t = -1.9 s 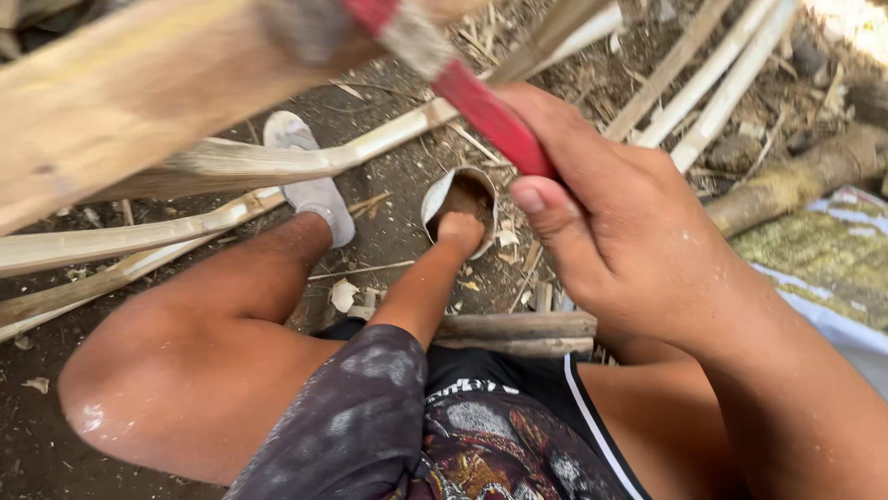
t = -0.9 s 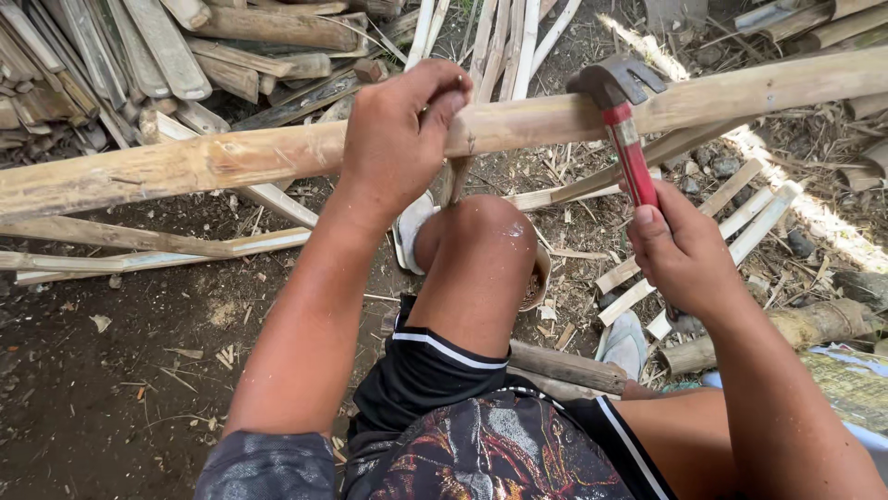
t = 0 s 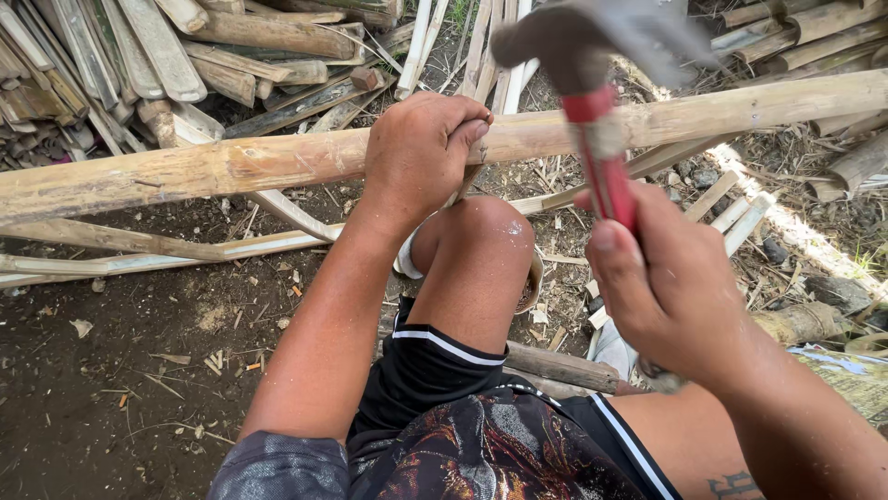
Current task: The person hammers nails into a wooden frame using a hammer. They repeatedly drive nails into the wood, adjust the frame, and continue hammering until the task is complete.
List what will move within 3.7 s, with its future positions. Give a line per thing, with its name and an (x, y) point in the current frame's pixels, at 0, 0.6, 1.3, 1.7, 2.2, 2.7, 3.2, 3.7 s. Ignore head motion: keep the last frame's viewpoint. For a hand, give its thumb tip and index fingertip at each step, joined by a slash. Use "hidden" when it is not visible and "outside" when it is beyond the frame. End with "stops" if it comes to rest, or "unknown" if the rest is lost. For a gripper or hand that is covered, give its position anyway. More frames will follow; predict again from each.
red-handled claw hammer: (604, 167) (607, 162) (856, 284) (863, 170) outside (848, 264) (579, 186) (570, 183)
left hand: (483, 124)/(484, 117) (471, 118)/(470, 110) (412, 101)/(391, 138) (410, 105)/(389, 143) (411, 105)/(388, 140) (411, 106)/(392, 141) stops
right hand: (605, 230)/(594, 206) (613, 220)/(603, 232) (756, 306)/(709, 271) (720, 251)/(681, 245) (822, 344)/(717, 326) (784, 258)/(684, 252) (570, 222)/(566, 216) (596, 214)/(604, 236)

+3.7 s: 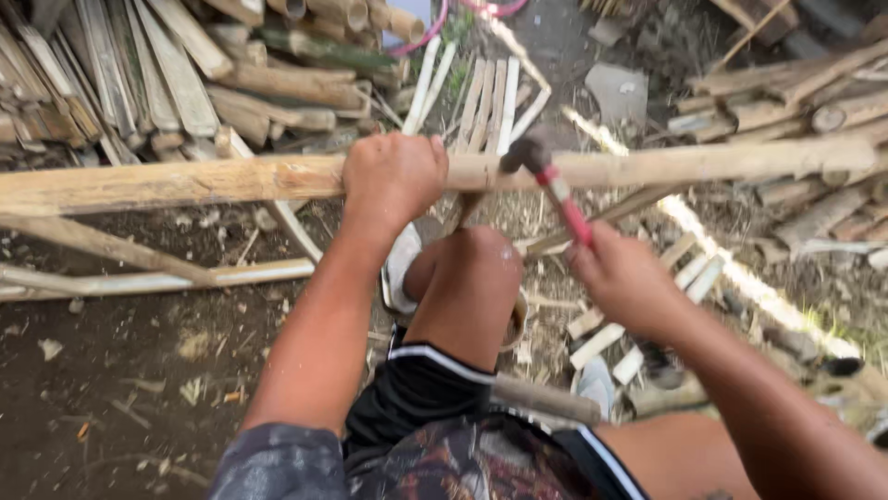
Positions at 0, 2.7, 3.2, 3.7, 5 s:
red-handled claw hammer: (566, 206) (566, 263) (507, 269) (453, 235) (477, 203)
bamboo frame with cross slats: (455, 172) hidden (495, 151) (450, 125) (430, 99)
right hand: (588, 231)/(594, 251) (553, 289)/(554, 296) (472, 211)/(492, 193) (425, 188)/(443, 180) (445, 195)/(461, 169)

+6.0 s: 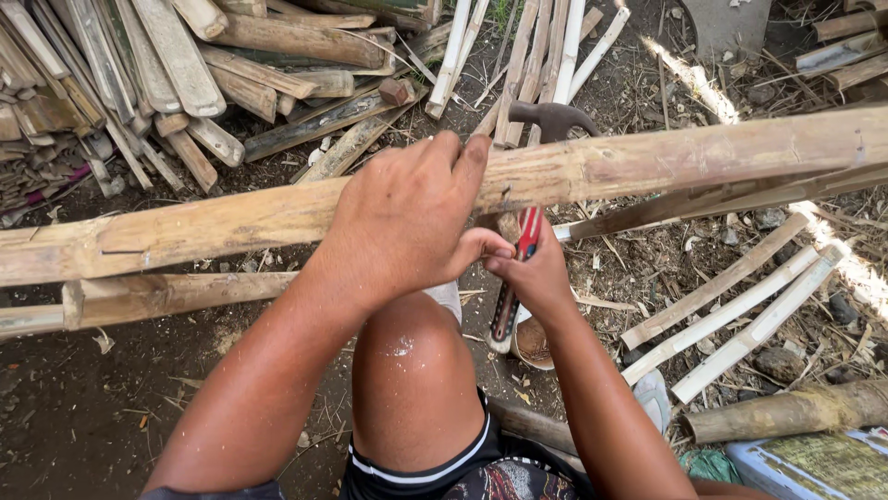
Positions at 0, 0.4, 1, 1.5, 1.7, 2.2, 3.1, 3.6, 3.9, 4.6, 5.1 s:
red-handled claw hammer: (529, 233) (537, 230) (539, 230) (593, 154) (595, 176) (586, 176) (581, 176) (581, 174) (595, 167) (641, 261) (623, 240)
bamboo frame with cross slats: (493, 183) (492, 185) (498, 171) (500, 159) (500, 164) (495, 162) (494, 160) (491, 160) (489, 169) (483, 200) (482, 198)
left hand: (501, 250)/(474, 139) (507, 249)/(466, 143) (500, 218)/(477, 137) (504, 226)/(483, 138) (502, 231)/(482, 144) (498, 219)/(479, 145) (503, 220)/(474, 145) (494, 214)/(473, 145) (506, 226)/(468, 154) (509, 230)/(460, 179) (506, 235)/(457, 180)
right hand: (483, 257)/(504, 213) (501, 241)/(516, 205) (501, 243)/(511, 207) (493, 236)/(495, 222) (501, 260)/(494, 236) (484, 255)/(506, 224) (497, 232)/(501, 218) (488, 236)/(500, 217) (512, 244)/(512, 234) (655, 353)/(663, 322) (647, 328)/(660, 344)

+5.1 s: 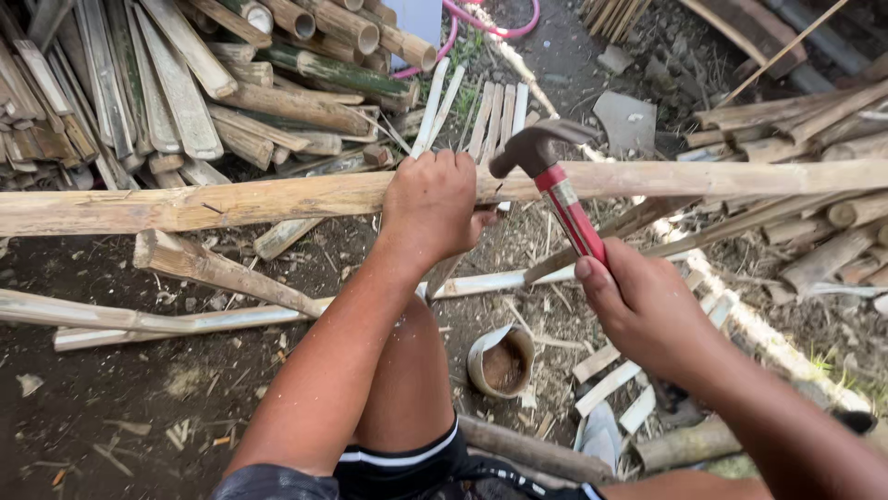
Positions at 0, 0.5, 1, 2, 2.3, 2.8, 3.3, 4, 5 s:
red-handled claw hammer: (572, 215) (681, 202) outside (654, 231) (644, 257) (602, 236) (617, 226) (655, 254) (598, 312)
bamboo frame with cross slats: (479, 185) (484, 182) (476, 183) (485, 198) (485, 198) (485, 198) (485, 198) (485, 198) (493, 252)
left hand: (489, 226)/(455, 183) (491, 223)/(459, 178) (494, 226)/(456, 131) (532, 248)/(515, 201) (533, 355)/(525, 344) (531, 382)/(526, 380) (534, 376)/(526, 362) (507, 207)/(517, 195) (516, 245)/(525, 231)
right hand: (592, 272)/(601, 292) (663, 252)/(644, 269) (793, 294)/(721, 285) (650, 264)/(652, 250) (640, 275)/(650, 256) (618, 281)/(622, 264) (616, 270)/(626, 251) (636, 289)/(643, 284) (603, 370)/(589, 348)

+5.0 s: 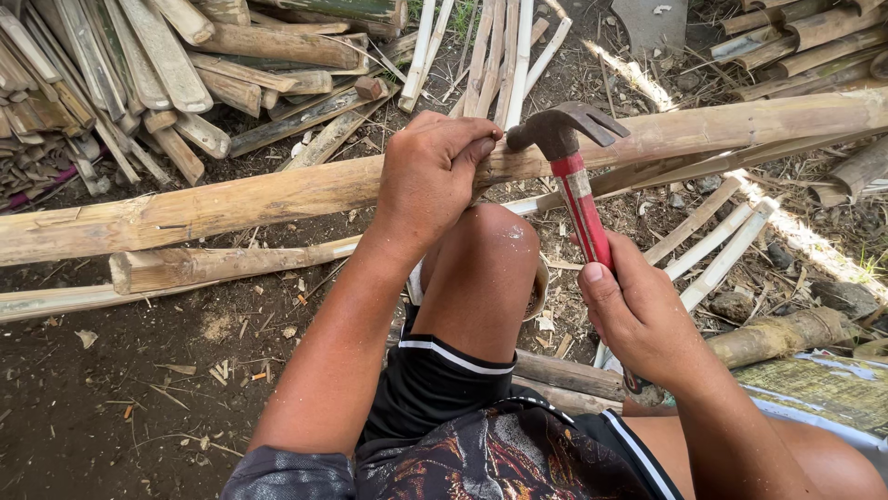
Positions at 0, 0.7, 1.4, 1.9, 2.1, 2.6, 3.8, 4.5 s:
red-handled claw hammer: (583, 208) (633, 182) (616, 176) (654, 161) (846, 193) (590, 193) outside (590, 170)
left hand: (486, 142)/(495, 125) (487, 148)/(491, 134) (470, 129)/(462, 132) (440, 118)/(417, 160) stops
right hand: (588, 267)/(577, 249) (620, 257)/(611, 233) (641, 264)/(632, 260) (651, 247)/(630, 249) (704, 273)/(678, 258) (613, 241)/(618, 250) (872, 342)/(748, 296) (611, 229)/(623, 238)

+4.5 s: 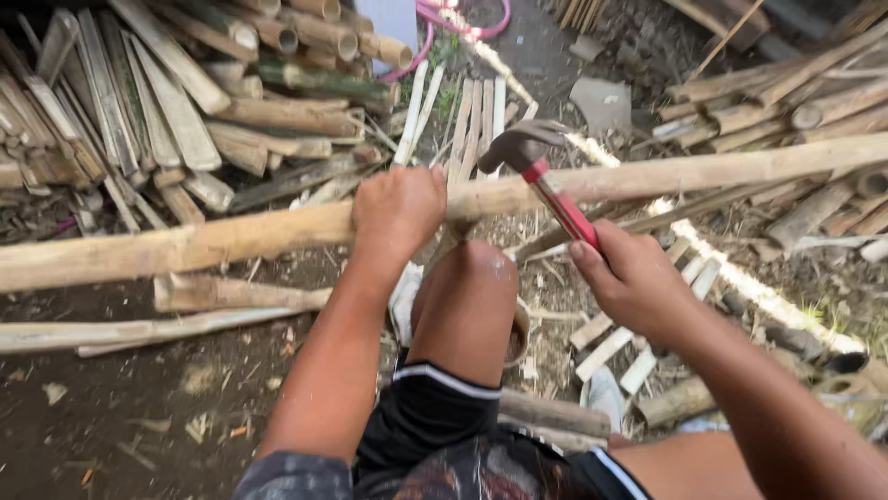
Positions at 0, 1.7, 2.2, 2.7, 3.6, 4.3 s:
red-handled claw hammer: (562, 206) hidden (666, 75) (625, 128) (512, 170) (540, 186)
bamboo frame with cross slats: (458, 201) (440, 120) (431, 119) (442, 118) (466, 116) (481, 141)
left hand: (440, 168)/(424, 200) (465, 117)/(466, 119) (529, 98)/(529, 72) unknown

